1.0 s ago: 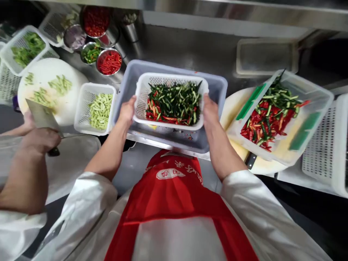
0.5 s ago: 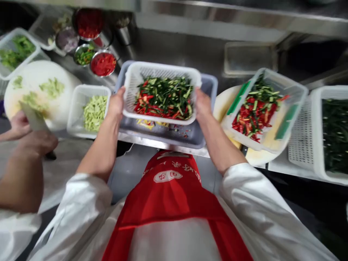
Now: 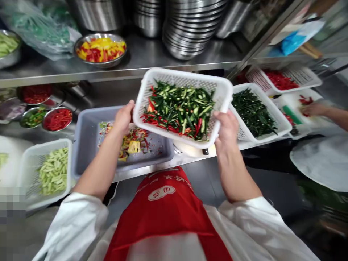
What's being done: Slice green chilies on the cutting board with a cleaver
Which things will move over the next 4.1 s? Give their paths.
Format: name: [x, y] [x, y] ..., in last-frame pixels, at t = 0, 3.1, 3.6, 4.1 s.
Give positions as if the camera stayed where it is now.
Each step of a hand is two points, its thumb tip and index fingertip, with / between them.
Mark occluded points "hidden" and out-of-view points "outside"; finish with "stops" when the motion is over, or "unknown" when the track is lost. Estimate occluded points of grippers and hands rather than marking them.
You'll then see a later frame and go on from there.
white perforated plastic basket: [182, 107] [202, 103] [227, 91] [263, 97]
batch of sliced green and red chilies: [179, 110] hidden [211, 107] [211, 107]
right hand: [215, 113]/[217, 112] [206, 134]/[204, 139] [231, 129]/[231, 132] [254, 136]/[267, 137]

